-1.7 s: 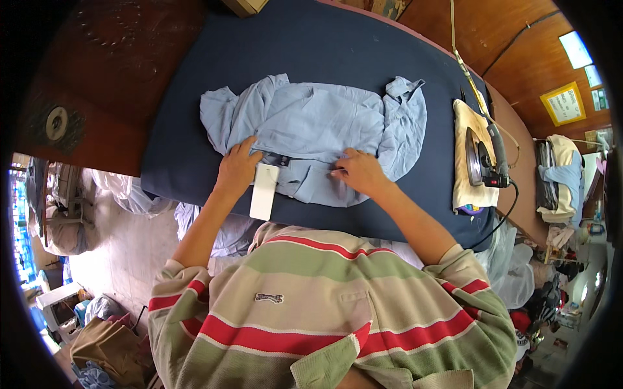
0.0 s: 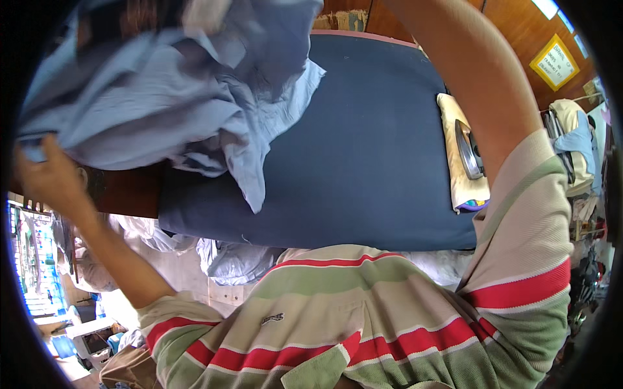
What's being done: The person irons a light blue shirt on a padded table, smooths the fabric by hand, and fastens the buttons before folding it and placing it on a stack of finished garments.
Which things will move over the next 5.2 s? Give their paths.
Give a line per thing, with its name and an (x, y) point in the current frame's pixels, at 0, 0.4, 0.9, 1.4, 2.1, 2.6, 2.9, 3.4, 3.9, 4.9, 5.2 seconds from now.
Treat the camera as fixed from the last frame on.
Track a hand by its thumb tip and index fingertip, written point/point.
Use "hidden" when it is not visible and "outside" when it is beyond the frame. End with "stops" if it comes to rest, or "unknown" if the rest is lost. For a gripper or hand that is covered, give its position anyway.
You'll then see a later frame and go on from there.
light blue shirt with hang tag: (180, 92) (260, 108) (259, 119) (261, 114) (268, 80) (293, 120) (294, 120) (288, 121) (291, 122) (287, 117) (280, 115)
steam iron with grey handle: (469, 152) (469, 152) (469, 152) (469, 152) (469, 152) (469, 152) (479, 149) (411, 165) (360, 166) (298, 172) (296, 174)
right hand: outside (320, 74)/(297, 55) (307, 106)/(300, 85) (309, 116)/(296, 98) (357, 5)/outside (388, 174)/(382, 163) (482, 132)/(494, 127) (421, 159)/(427, 136) (360, 161)/(379, 156) (302, 168)/(320, 157) (298, 170)/(317, 158)

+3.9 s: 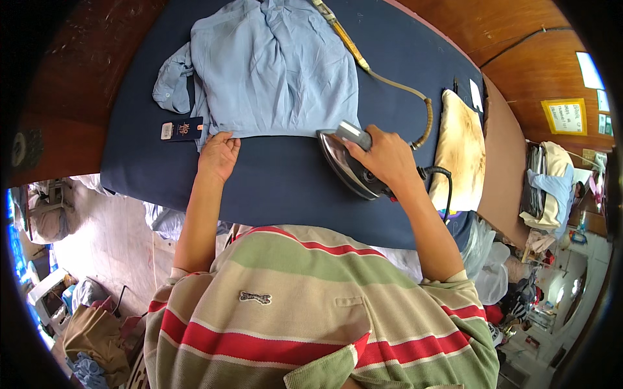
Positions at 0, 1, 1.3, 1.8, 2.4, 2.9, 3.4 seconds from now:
light blue shirt with hang tag: (273, 73) (269, 66) (262, 62) (261, 62) (263, 64) (261, 65) (261, 70)
steam iron with grey handle: (356, 161) (261, 167) (260, 171) (245, 167) (218, 174) (279, 170) (347, 166)
left hand: (227, 131)/(221, 129) (223, 115)/(211, 108) (211, 117)/(209, 110) (218, 131)/(210, 121) (209, 135)/(199, 117) (217, 140)/(199, 120) (203, 132)/(199, 125)
right hand: (348, 144)/(369, 141) (277, 137)/(301, 126) (271, 140)/(296, 126) (259, 141)/(282, 126) (253, 140)/(277, 129) (300, 135)/(325, 125) (354, 146)/(371, 130)

